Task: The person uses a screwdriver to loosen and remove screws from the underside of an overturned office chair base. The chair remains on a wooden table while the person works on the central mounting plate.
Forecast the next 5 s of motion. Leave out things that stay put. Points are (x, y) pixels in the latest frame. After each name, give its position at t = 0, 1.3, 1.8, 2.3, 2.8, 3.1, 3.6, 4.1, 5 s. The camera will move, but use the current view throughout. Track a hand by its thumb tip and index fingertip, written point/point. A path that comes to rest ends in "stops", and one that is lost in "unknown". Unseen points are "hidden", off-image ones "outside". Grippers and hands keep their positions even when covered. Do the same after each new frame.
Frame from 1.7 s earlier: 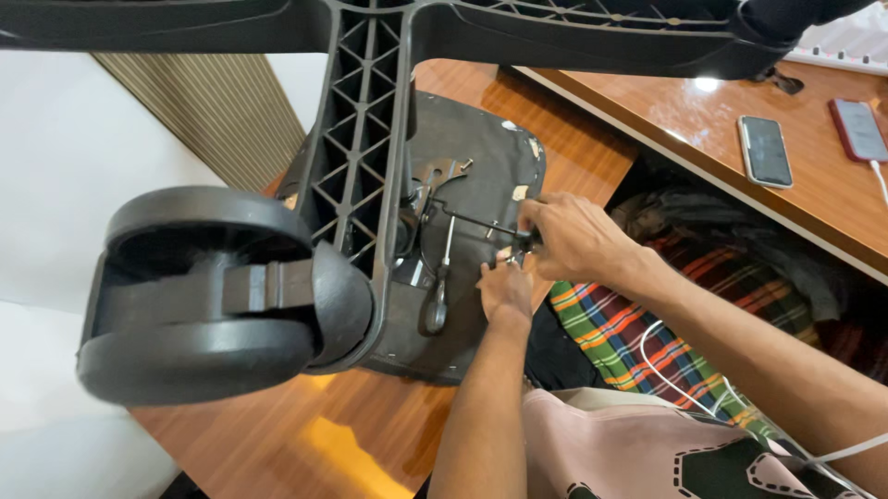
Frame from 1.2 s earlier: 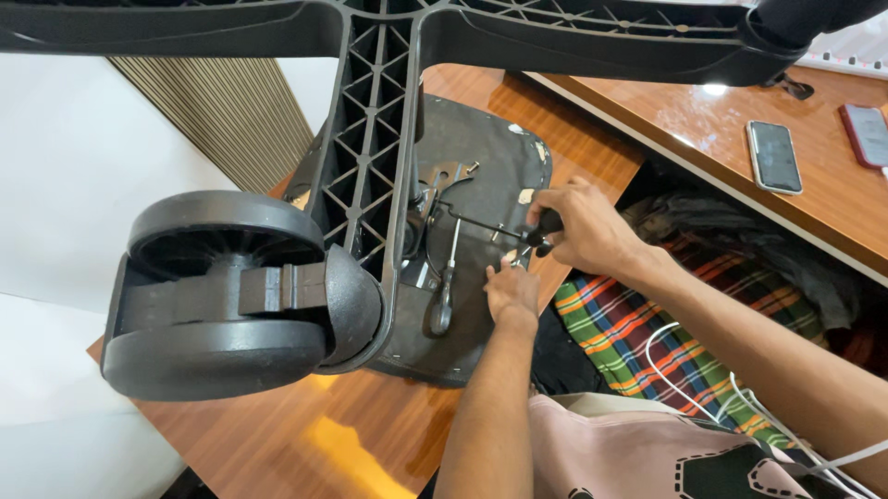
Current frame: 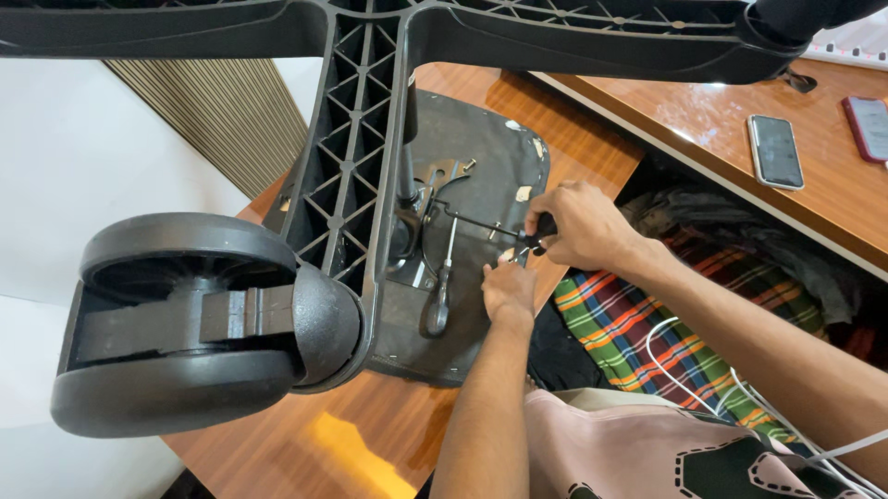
left hand: (521, 286)/(522, 282) (513, 283)/(515, 279) (514, 283)/(516, 281) (515, 282)/(516, 278) (512, 285)/(512, 277) (514, 286)/(515, 278) (516, 281)/(515, 275) (519, 283)/(520, 260) (532, 290)/(528, 274)
right hand: (548, 242)/(536, 227) (544, 241)/(530, 227) (541, 231)/(527, 205) (542, 222)/(536, 211) (535, 219)/(555, 218) (547, 230)/(534, 215) (529, 225)/(530, 208) (522, 221)/(533, 202) (536, 225)/(524, 195)

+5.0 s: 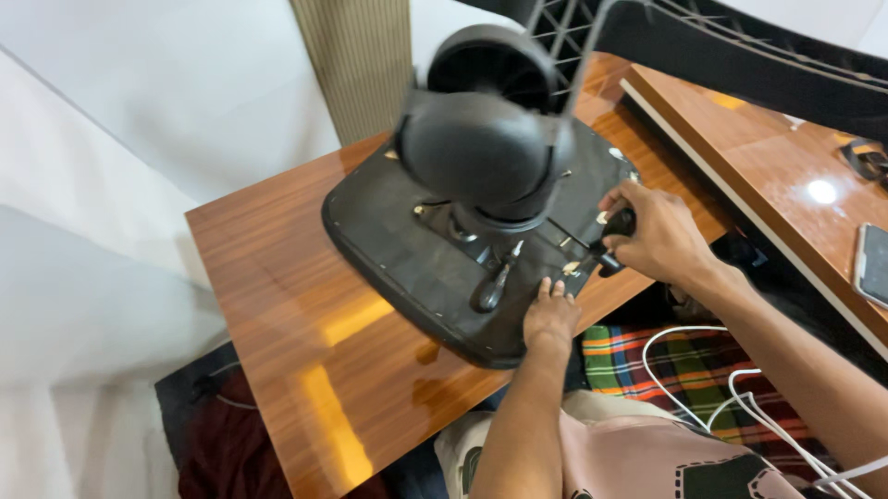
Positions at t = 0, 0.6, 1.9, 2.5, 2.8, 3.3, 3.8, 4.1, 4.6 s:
left hand: (567, 310)/(568, 294) (570, 306)/(564, 307) (561, 306)/(569, 280) (563, 311)/(574, 276) (561, 312)/(574, 275) (563, 311)/(570, 279) (566, 308)/(568, 286) stops
right hand: (612, 241)/(612, 210) (603, 240)/(600, 216) (649, 220)/(633, 201) (624, 230)/(616, 195) (634, 218)/(619, 192) (634, 228)/(621, 201) (631, 224)/(617, 204) (623, 232)/(619, 206) (624, 230)/(622, 202)

